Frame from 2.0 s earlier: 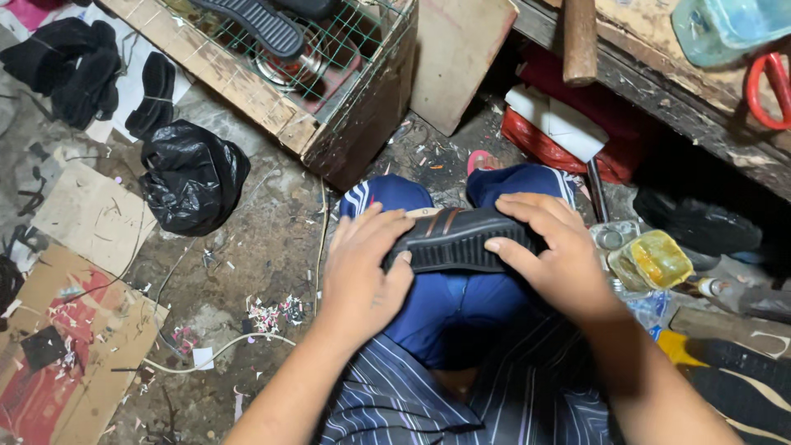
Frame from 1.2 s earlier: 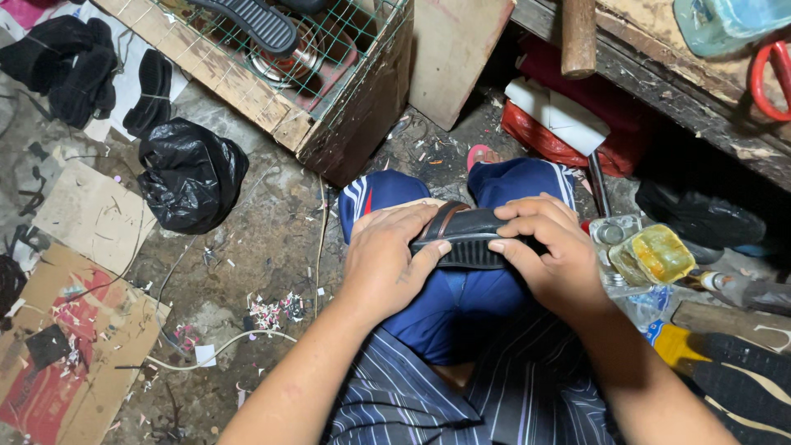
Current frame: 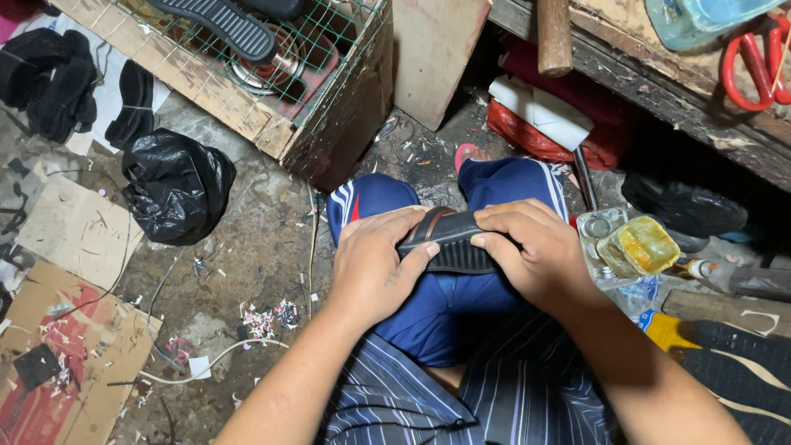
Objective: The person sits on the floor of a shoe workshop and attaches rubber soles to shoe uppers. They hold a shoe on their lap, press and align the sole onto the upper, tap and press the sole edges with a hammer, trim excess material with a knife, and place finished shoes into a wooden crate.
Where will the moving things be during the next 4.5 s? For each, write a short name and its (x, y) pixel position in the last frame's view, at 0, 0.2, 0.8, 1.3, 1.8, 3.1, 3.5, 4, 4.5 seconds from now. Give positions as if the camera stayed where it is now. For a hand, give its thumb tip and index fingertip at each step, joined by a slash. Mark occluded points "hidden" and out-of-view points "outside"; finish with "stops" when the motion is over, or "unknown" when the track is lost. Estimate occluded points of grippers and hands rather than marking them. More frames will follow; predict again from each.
black strap shoe with ribbed sole: (445, 239) (446, 241) (466, 247) (471, 216) (427, 250) (436, 252) (445, 252) (445, 252) (451, 255)
left hand: (433, 249)/(425, 214) (440, 259)/(431, 215) (459, 267)/(459, 222) (462, 220)/(453, 179) (374, 255)/(353, 217) (447, 275)/(432, 260) (450, 275)/(442, 248) (466, 272)/(454, 225) (467, 271)/(449, 230)
right hand: (476, 240)/(486, 228) (473, 247)/(486, 230) (505, 261)/(521, 234) (498, 292)/(547, 208) (496, 287)/(483, 227) (461, 266)/(476, 251) (490, 282)/(506, 239) (480, 282)/(495, 256) (481, 279)/(505, 232)

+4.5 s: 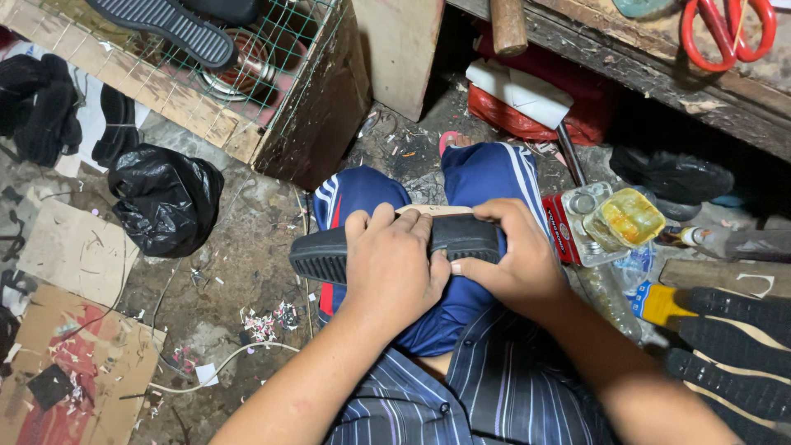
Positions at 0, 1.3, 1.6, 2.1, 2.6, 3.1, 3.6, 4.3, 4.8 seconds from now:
black strap shoe with ribbed sole: (426, 245) (400, 240) (406, 242) (398, 243) (396, 246) (381, 249) (380, 250) (383, 261) (403, 248)
left hand: (442, 259)/(422, 220) (388, 250)/(378, 233) (390, 255)/(379, 239) (375, 251)/(365, 232) (378, 259)/(362, 230) (356, 264)/(344, 228) (355, 264)/(334, 219) (366, 286)/(352, 243) (400, 284)/(377, 228)
right hand: (459, 266)/(478, 217) (420, 256)/(422, 237) (418, 255)/(431, 218) (408, 264)/(408, 226) (399, 267)/(393, 218) (384, 268)/(379, 223) (380, 264)/(377, 228) (389, 281)/(393, 262) (428, 267)/(428, 228)

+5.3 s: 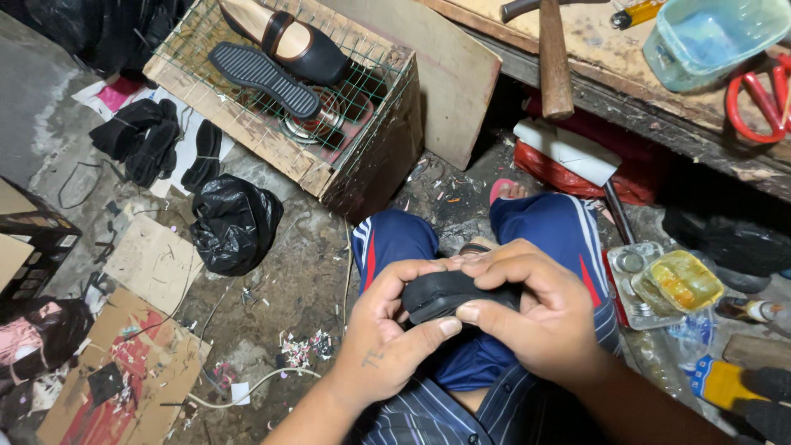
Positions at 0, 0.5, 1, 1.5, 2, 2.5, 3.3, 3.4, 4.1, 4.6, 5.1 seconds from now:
black strap shoe with ribbed sole: (452, 290) (419, 260) (385, 273) (375, 295) (409, 300) (441, 284) (480, 290) (480, 292) (487, 299) (471, 286) (447, 282)
left hand: (455, 327)/(445, 272) (435, 293)/(427, 232) (402, 298)/(387, 246) (389, 324)/(380, 271) (415, 335)/(396, 274) (450, 325)/(430, 264) (510, 320)/(497, 269) (511, 324)/(496, 273) (529, 324)/(515, 277) (416, 332)/(393, 270) (428, 310)/(410, 267)
right hand: (474, 313)/(483, 281) (466, 288)/(469, 257) (423, 296)/(429, 275) (411, 318)/(416, 282) (435, 332)/(422, 266) (470, 306)/(458, 256) (529, 304)/(538, 286) (530, 306)/(548, 277) (537, 309)/(538, 273) (564, 271)/(557, 247) (459, 302)/(458, 273)

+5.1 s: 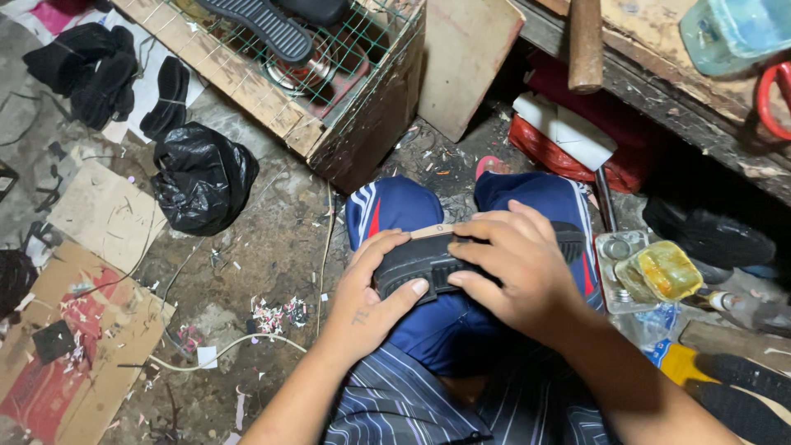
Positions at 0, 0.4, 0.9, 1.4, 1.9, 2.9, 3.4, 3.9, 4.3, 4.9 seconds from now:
black strap shoe with ribbed sole: (445, 260) (445, 255) (450, 244) (447, 249) (456, 245) (471, 233) (477, 232) (481, 220) stops
wooden-handled hammer: (585, 35) (585, 35) (585, 35) (585, 35) (585, 35) (585, 35) outside (620, 235) (531, 231) (575, 242)
left hand: (422, 287)/(404, 240) (426, 291)/(405, 243) (421, 272)/(397, 226) (433, 272)/(399, 230) (430, 269)/(399, 228) (422, 238)/(412, 209) (421, 228)/(413, 204) (423, 207)/(419, 196) (419, 206)/(416, 194) (411, 196)/(419, 190)
right hand: (458, 281)/(459, 251) (443, 276)/(445, 258) (470, 264)/(477, 237) (463, 264)/(488, 237) (482, 262)/(496, 234) (510, 163)/(528, 136) (597, 35)/(578, 49) (556, 290)/(549, 272) (542, 291)/(543, 267) (570, 299)/(583, 299)

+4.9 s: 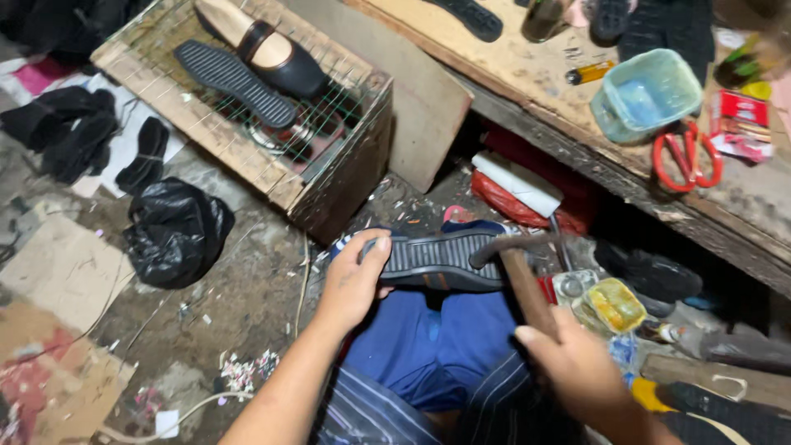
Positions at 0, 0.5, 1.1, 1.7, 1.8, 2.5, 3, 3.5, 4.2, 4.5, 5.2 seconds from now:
black strap shoe with ribbed sole: (442, 262) (445, 267) (452, 269) (396, 314) (395, 315) (394, 313) (394, 312) (405, 316) (415, 308) (416, 312) (406, 282)
wooden-handled hammer: (522, 278) (692, 268) (586, 312) (479, 285) (472, 285) (473, 298) (437, 255) (480, 269) (486, 227) (474, 239) (510, 283)
left hand: (383, 244)/(391, 239) (376, 239)/(391, 242) (413, 289)/(400, 235) (371, 276)/(381, 255) (371, 277)/(381, 256) (378, 271)/(383, 256) (389, 279)/(386, 260) (394, 257)/(395, 260) (416, 258)/(398, 260) (428, 295)/(394, 261) (404, 315)/(387, 271)
right hand: (528, 333)/(540, 332) (591, 346)/(567, 333) (555, 317)/(546, 305) (459, 299)/(462, 310) (453, 297)/(457, 306) (448, 306)/(457, 296) (418, 288)/(430, 290) (454, 284)/(464, 282) (456, 252)/(462, 258) (450, 244)/(451, 257) (480, 293)/(489, 290)

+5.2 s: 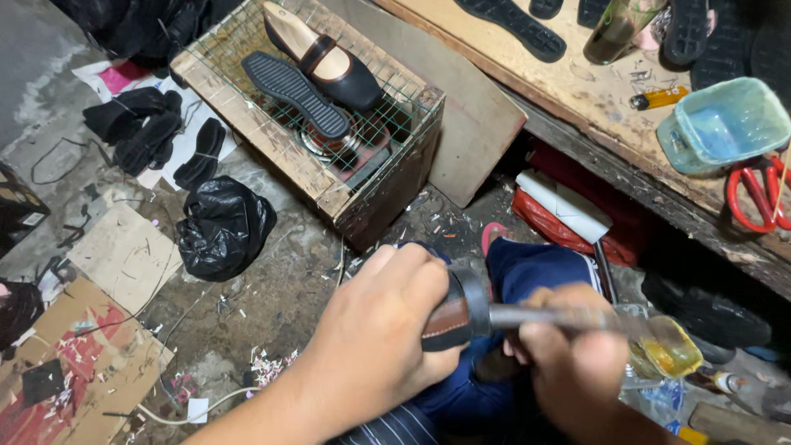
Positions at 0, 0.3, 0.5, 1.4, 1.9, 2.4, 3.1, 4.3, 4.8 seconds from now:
black strap shoe with ribbed sole: (455, 307) (439, 303) (430, 305) (400, 291) (411, 266) (420, 276) (420, 271) (475, 334) (445, 329)
wooden-handled hammer: (571, 321) (570, 317) (541, 325) (520, 343) (532, 321) (518, 309) (533, 302) (570, 354) (535, 313)
left hand: (450, 340)/(438, 293) (434, 344)/(433, 292) (443, 373)/(439, 312) (401, 324)/(384, 281) (425, 311)/(382, 265) (430, 326)/(386, 271) (432, 316)/(395, 268) (431, 247)/(479, 262) (413, 219)/(435, 230)
right hand: (529, 324)/(538, 321) (514, 326)/(528, 331) (519, 332)/(521, 341) (490, 358)/(500, 363) (486, 334)/(498, 336) (484, 317)/(495, 324) (476, 320)/(497, 292) (515, 370)/(528, 363) (486, 335)/(499, 335)

